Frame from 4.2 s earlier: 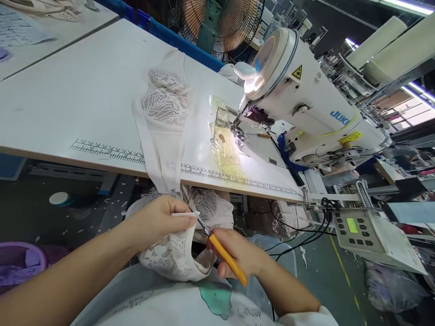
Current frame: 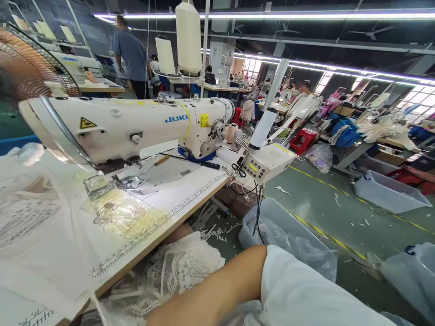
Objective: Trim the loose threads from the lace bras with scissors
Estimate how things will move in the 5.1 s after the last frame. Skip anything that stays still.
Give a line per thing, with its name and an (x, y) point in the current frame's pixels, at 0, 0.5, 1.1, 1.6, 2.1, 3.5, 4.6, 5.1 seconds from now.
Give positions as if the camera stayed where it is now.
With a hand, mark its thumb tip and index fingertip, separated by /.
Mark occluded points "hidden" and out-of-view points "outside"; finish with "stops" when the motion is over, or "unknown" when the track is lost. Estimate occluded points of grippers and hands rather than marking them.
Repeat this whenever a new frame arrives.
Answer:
scissors with orange and red handles: hidden (118, 319) outside outside outside outside (192, 265) outside

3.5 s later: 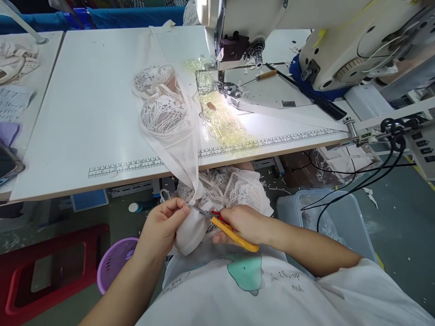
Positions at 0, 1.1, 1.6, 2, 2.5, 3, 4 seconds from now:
scissors with orange and red handles: (216, 220) (273, 195) (221, 214) (225, 216) (244, 225) (247, 221) (253, 212)
white lace bra: (192, 231) (204, 223) (208, 233) (200, 234) (196, 235) (228, 230) (218, 229)
left hand: (193, 207)/(185, 215) (191, 217)/(193, 217) (206, 220)/(207, 228) (187, 228)/(190, 229) (170, 222)/(170, 228) (224, 208)/(219, 172) (227, 201)/(217, 212)
right hand: (212, 242)/(227, 230) (249, 209)/(252, 203) (230, 223)/(230, 214) (230, 230)/(230, 219) (234, 238)/(239, 228) unknown

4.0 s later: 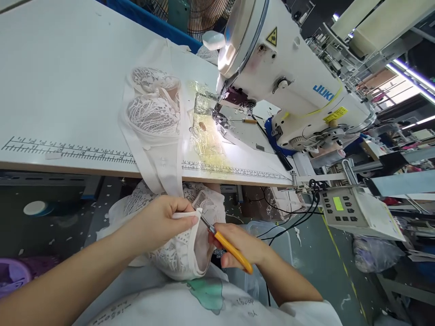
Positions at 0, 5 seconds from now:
scissors with orange and red handles: (217, 235) (162, 230)
white lace bra: (154, 109) (87, 294)
left hand: (198, 219)/(183, 230) (71, 302)/(76, 295)
right hand: (223, 270)/(221, 246) (183, 234)/(184, 233)

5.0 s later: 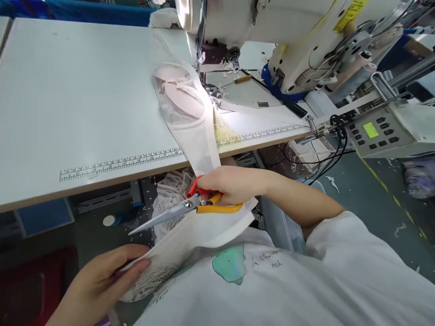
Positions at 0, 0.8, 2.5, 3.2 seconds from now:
scissors with orange and red handles: (192, 204) (176, 187) (225, 211) (210, 219)
white lace bra: (163, 258) (193, 218) (194, 218) (182, 228)
left hand: (152, 261)/(153, 257) (186, 212)/(184, 216) (193, 207)/(187, 205) (179, 206)/(179, 216)
right hand: (210, 203)/(210, 202) (198, 195)/(205, 185) (232, 232)/(236, 219) (206, 243)/(222, 226)

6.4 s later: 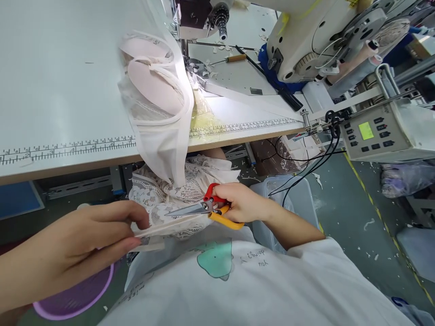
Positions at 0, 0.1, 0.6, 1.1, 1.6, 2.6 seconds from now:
scissors with orange and red handles: (209, 207) (210, 207) (213, 209) (228, 196) (206, 175) (219, 204)
white lace bra: (175, 228) (174, 226) (170, 221) (187, 214) (189, 216) (173, 223)
right hand: (218, 217)/(221, 210) (218, 216)/(223, 209) (221, 218)/(226, 213) (215, 209)/(218, 201) (183, 201)/(196, 186) (215, 234)/(229, 206)

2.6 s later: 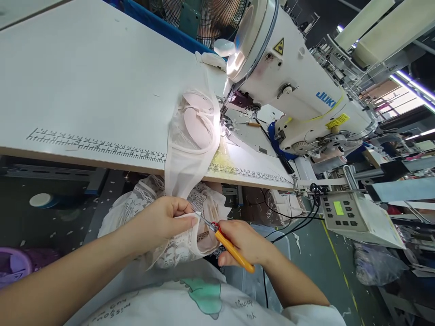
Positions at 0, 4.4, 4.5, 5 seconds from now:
scissors with orange and red handles: (220, 236) (77, 302) (65, 289) hidden
white lace bra: (196, 127) (70, 313) (93, 304) outside
left hand: (202, 219)/(191, 228) (53, 323)/(74, 299) outside/(84, 289) unknown
right hand: (216, 266)/(226, 242) (128, 276)/(117, 281) (128, 264)/(114, 271) outside

